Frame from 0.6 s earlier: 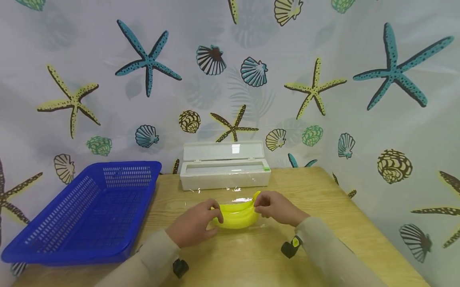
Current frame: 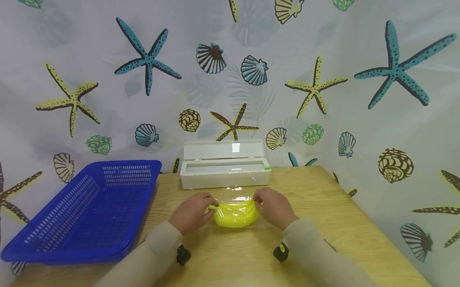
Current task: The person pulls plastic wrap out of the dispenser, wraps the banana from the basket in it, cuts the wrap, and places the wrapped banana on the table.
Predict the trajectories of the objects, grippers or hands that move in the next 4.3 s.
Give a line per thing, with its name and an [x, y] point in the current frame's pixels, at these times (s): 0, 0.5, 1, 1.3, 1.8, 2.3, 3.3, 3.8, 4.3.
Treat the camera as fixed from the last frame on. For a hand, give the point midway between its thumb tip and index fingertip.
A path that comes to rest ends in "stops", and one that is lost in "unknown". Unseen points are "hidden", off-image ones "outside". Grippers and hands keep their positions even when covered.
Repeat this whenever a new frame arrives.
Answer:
yellow banana bunch: [235, 214] [235, 214] [234, 215] [234, 214] [233, 213] [230, 208] [228, 197] [229, 192] [237, 180]
clear plastic wrap sheet: [233, 203] [233, 203] [232, 203] [233, 203] [232, 203] [229, 202] [228, 195] [228, 193] [231, 192]
left hand: [219, 207] [218, 204] [232, 220] [231, 221] [227, 213] [226, 202] [220, 184] stops
right hand: [256, 201] [252, 202] [241, 216] [239, 219] [241, 216] [241, 204] [237, 188] [238, 183] [251, 176]

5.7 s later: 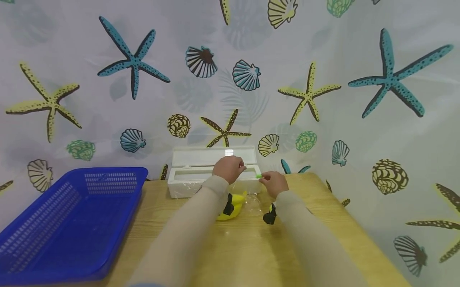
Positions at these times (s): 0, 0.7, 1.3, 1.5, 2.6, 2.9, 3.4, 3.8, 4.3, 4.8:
clear plastic wrap sheet: [246, 201] [200, 199] [201, 202] [202, 202] [198, 200] [196, 200] [245, 202] [243, 202] [230, 203] [223, 202]
left hand: [245, 167] [257, 168] [260, 175] [259, 174] [251, 173] [248, 173] [245, 173] [243, 174] [230, 176] [216, 178]

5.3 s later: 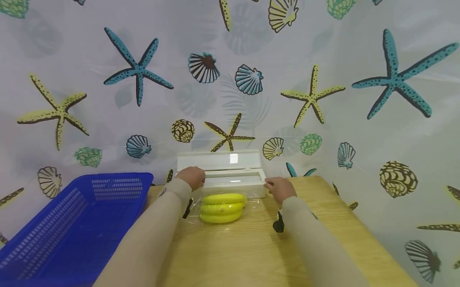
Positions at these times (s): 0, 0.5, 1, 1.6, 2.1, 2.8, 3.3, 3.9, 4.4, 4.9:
yellow banana bunch: [222, 208] [222, 208] [222, 208] [203, 225] [204, 229] [214, 247] [213, 245] [206, 260] [213, 250] [217, 249]
clear plastic wrap sheet: [222, 206] [219, 206] [216, 206] [209, 208] [211, 209] [219, 230] [221, 233] [218, 237] [226, 234] [229, 235]
left hand: [204, 181] [188, 183] [180, 185] [181, 189] [192, 195] [207, 212] [214, 223] [213, 220] [220, 224] [220, 226]
right hand: [264, 181] [264, 181] [263, 182] [221, 190] [227, 199] [237, 216] [234, 222] [220, 211] [231, 201] [244, 217]

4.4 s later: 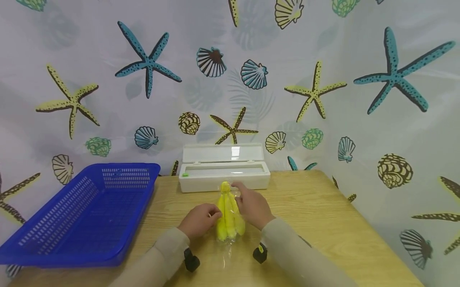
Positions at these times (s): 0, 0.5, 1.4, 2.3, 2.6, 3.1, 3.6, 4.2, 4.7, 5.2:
yellow banana bunch: [229, 215] [229, 215] [229, 214] [228, 215] [228, 214] [229, 215] [228, 216] [227, 217] [229, 214] [229, 205]
left hand: [224, 212] [224, 214] [220, 211] [221, 211] [221, 212] [221, 212] [222, 213] [221, 213] [221, 211] [222, 198]
right hand: [235, 190] [247, 206] [241, 192] [231, 192] [231, 194] [232, 196] [236, 192] [234, 207] [240, 203] [241, 193]

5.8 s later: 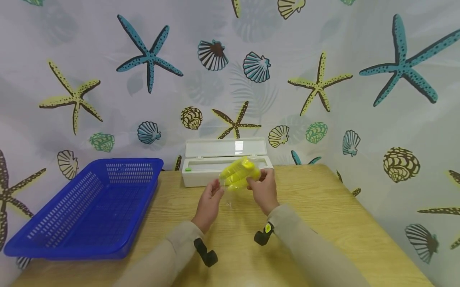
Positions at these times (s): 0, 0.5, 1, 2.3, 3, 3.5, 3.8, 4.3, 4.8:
yellow banana bunch: [239, 173] [230, 176] [233, 174] [230, 204] [225, 215] [228, 215] [230, 215] [230, 208] [229, 199]
clear plastic wrap sheet: [236, 176] [232, 176] [233, 174] [232, 206] [226, 216] [229, 217] [231, 216] [232, 209] [231, 202]
left hand: [223, 180] [210, 177] [211, 176] [218, 174] [218, 174] [218, 179] [218, 183] [214, 177] [223, 189]
right hand: [252, 174] [245, 176] [248, 172] [240, 185] [230, 195] [230, 193] [230, 192] [233, 187] [236, 178]

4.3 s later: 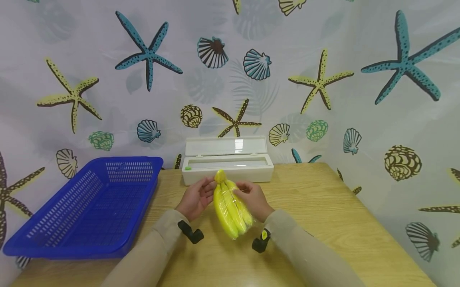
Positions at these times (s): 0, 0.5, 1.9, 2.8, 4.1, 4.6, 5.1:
yellow banana bunch: [231, 206] [230, 198] [220, 182] [220, 180] [228, 194] [224, 191] [225, 195]
clear plastic wrap sheet: [232, 208] [231, 200] [221, 183] [221, 182] [228, 195] [224, 192] [225, 197]
left hand: [214, 176] [223, 188] [212, 176] [213, 176] [223, 184] [220, 179] [219, 181]
right hand: [234, 186] [237, 177] [237, 185] stops

